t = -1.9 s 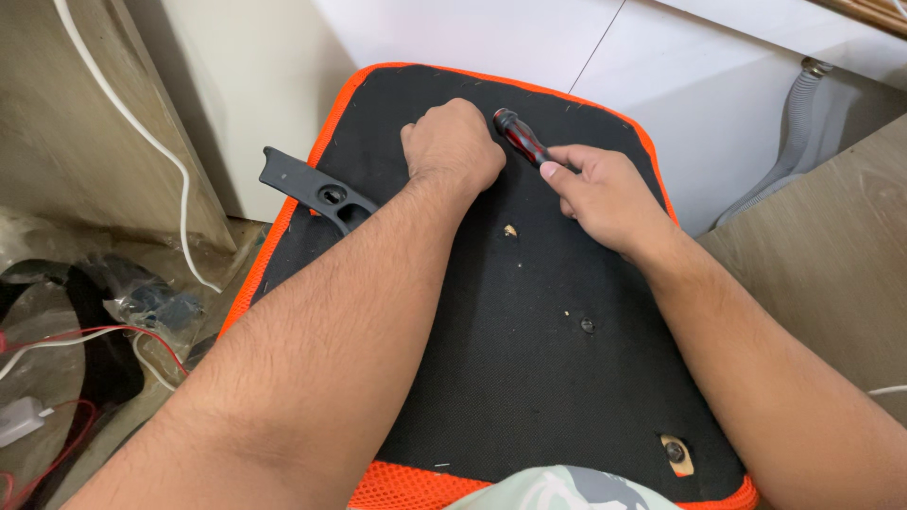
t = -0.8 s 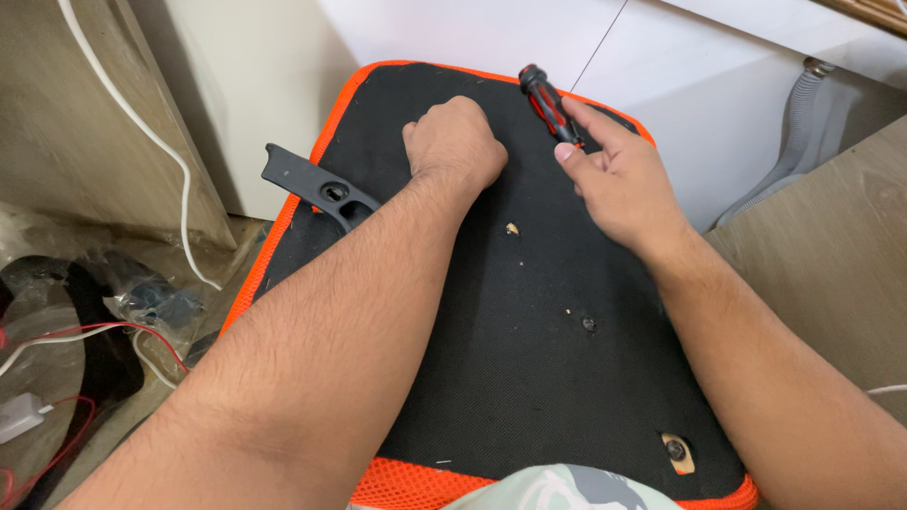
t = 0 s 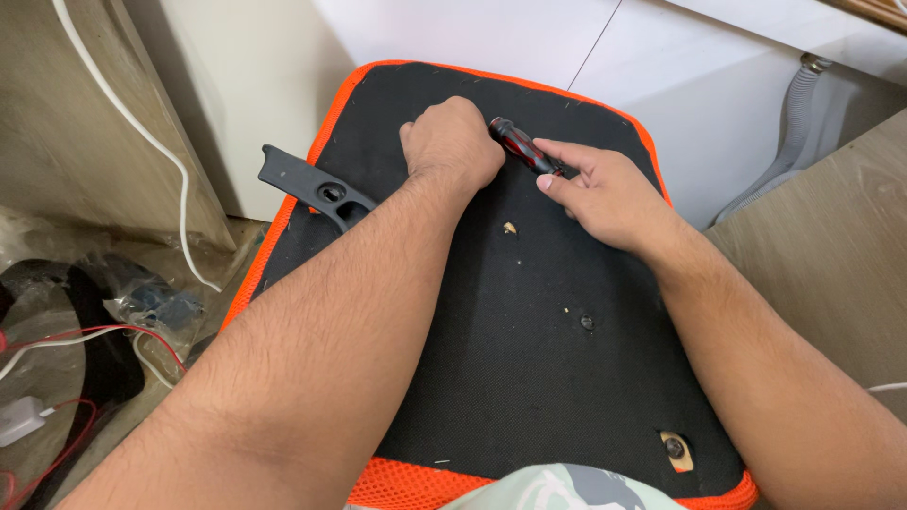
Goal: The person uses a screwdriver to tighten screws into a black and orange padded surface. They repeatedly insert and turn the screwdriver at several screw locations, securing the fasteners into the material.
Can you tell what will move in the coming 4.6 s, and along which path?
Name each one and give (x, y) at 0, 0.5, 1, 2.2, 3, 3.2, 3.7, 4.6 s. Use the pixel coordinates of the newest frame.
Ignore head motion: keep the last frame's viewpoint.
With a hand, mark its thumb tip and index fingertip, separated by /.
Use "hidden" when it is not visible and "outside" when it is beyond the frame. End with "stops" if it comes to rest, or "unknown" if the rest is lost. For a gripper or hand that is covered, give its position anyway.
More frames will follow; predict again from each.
red and black screwdriver: (547, 167) (546, 167) (548, 156) (544, 170) (569, 132) (569, 133) (597, 102) (644, 126)
left hand: (489, 148)/(480, 159) (485, 149)/(479, 156) (484, 151)/(479, 155) (486, 147)/(478, 156) (482, 156)/(476, 153) (480, 154)/(473, 152) (480, 147)/(484, 145) (493, 143)/(495, 138)
right hand: (541, 185)/(537, 144) (548, 179)/(539, 144) (551, 171)/(548, 138) (544, 183)/(544, 153) (565, 149)/(570, 123) (565, 150)/(569, 125) (604, 117)/(594, 113) (675, 90)/(664, 94)

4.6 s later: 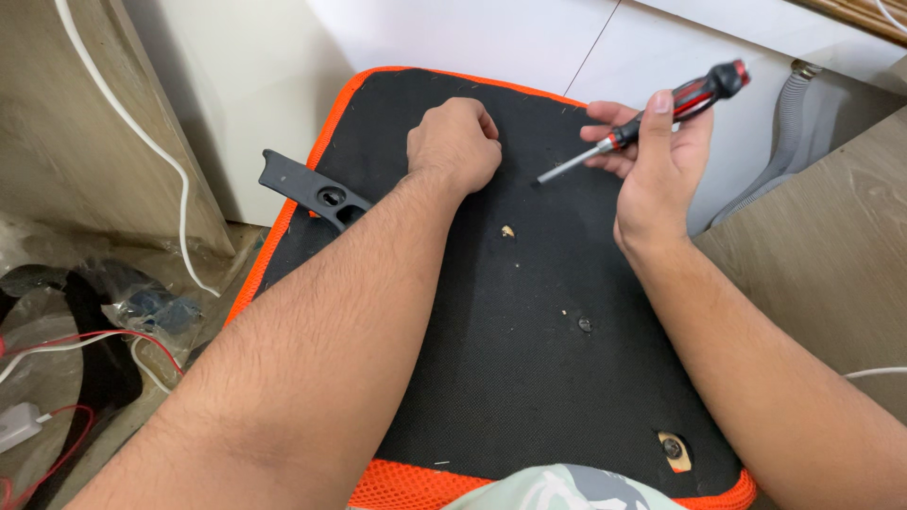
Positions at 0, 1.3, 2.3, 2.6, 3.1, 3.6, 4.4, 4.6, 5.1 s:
red and black screwdriver: (635, 129) (591, 148) (599, 150) (596, 149) (595, 155) (567, 133) (540, 165) (549, 152) (550, 149)
left hand: (487, 147)/(489, 141) (479, 153)/(489, 145) (489, 154)/(501, 147) (497, 160)/(507, 153) (512, 169)/(524, 167) (521, 173)/(517, 172) (514, 168)/(491, 110) (512, 169)/(487, 102) (513, 171)/(490, 102)
right hand: (665, 94)/(655, 98) (604, 118)/(600, 117) (700, 89)/(630, 90) (685, 73)/(626, 96) (671, 85)/(627, 101) (546, 141)/(535, 131) (531, 178)/(538, 135) (535, 167)/(540, 118) (539, 170)/(545, 118)

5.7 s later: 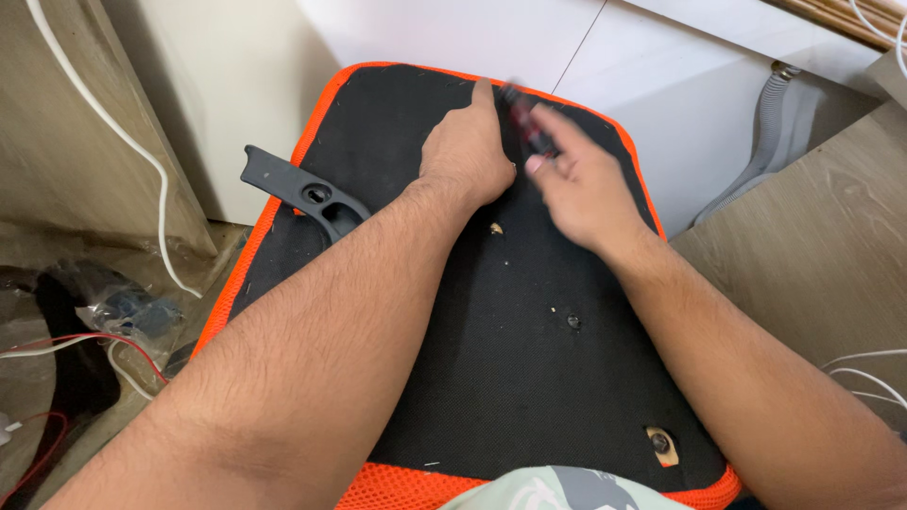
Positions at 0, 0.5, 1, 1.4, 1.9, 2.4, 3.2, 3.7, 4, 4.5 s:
red and black screwdriver: (541, 144) (554, 132) (549, 132) (530, 166) (529, 167) (526, 167) (531, 158) (528, 166) (556, 128) (547, 138)
right hand: (528, 171)/(528, 117) (541, 159)/(548, 102) (542, 158)/(550, 103) (524, 186)/(520, 137) (526, 189)/(523, 143) (521, 190)/(516, 138) (527, 176)/(528, 128) (526, 186)/(520, 140) (547, 154)/(547, 101) (542, 159)/(544, 109)

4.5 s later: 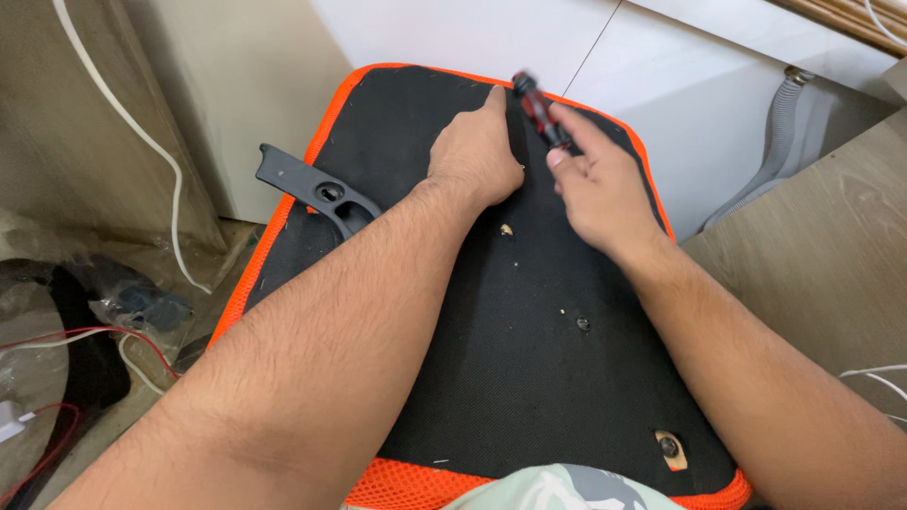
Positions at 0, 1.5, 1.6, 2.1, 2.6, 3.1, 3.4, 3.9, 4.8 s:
red and black screwdriver: (556, 139) (603, 117) (613, 109) (551, 168) (590, 145) (559, 175) (590, 145) (570, 164) (594, 143)
left hand: (505, 171)/(491, 92) (509, 172)/(518, 167) (507, 171)/(516, 169) (512, 168)/(508, 171) (510, 171)/(505, 176) (511, 167)/(503, 178) (508, 171)/(506, 178) stops
right hand: (551, 160)/(553, 110) (590, 118)/(591, 116) (595, 114)/(596, 113) (551, 183)/(548, 150) (579, 162)/(582, 124) (559, 194)/(559, 146) (574, 169)/(587, 115) (561, 182)/(568, 133) (579, 165)/(591, 109)

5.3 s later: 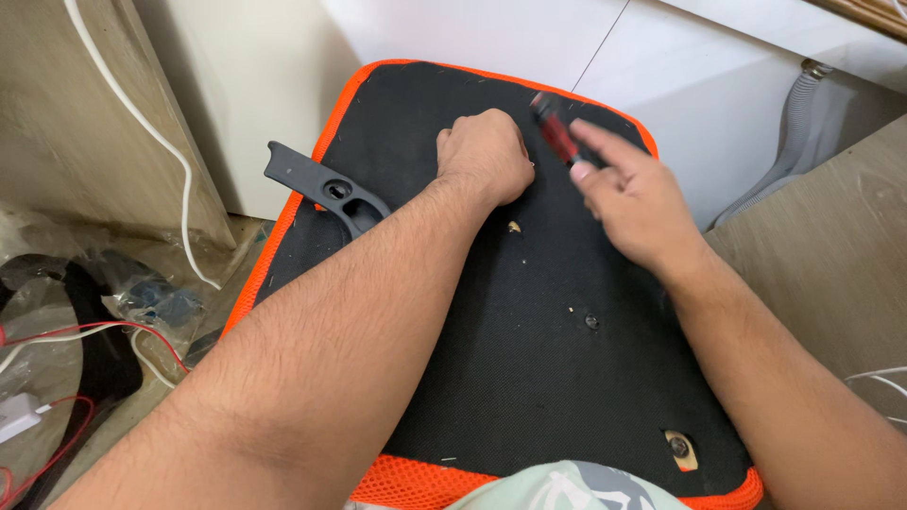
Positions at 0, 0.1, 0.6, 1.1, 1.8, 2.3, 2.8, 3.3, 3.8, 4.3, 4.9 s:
red and black screwdriver: (572, 160) (564, 178) (566, 176) (634, 106) (647, 105) (634, 101) (592, 60) (595, 68) (582, 58) (592, 73) (593, 74)
left hand: (522, 166)/(520, 166) (521, 161)/(519, 169) (521, 159)/(519, 168) (519, 168)/(520, 166) (524, 167)/(525, 168) (520, 165)/(526, 167) (526, 164)/(526, 161) (544, 163)/(532, 151) (537, 159)/(530, 152) (545, 154)/(539, 147) (546, 153)/(536, 151)
right hand: (573, 179)/(571, 136) (567, 192)/(561, 150) (565, 198)/(559, 153) (640, 119)/(623, 112) (631, 102)/(637, 88) (613, 101)/(616, 86) (570, 66)/(580, 58) (558, 63)/(584, 63) (578, 70)/(564, 70) (570, 77)/(575, 82) (569, 80)/(583, 90)

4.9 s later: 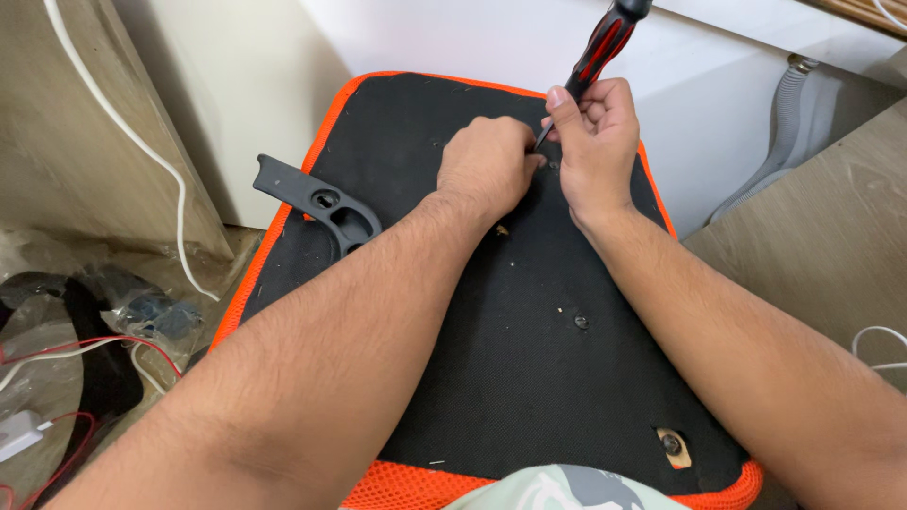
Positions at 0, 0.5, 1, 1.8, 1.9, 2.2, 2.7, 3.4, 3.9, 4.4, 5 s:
right hand: (556, 88)/(571, 97) (565, 87)/(558, 90) (576, 88)/(557, 82) (560, 91)/(564, 97) (559, 91)/(569, 99) (569, 94)/(555, 95) (575, 92)/(553, 87) (566, 90)/(565, 91) stops

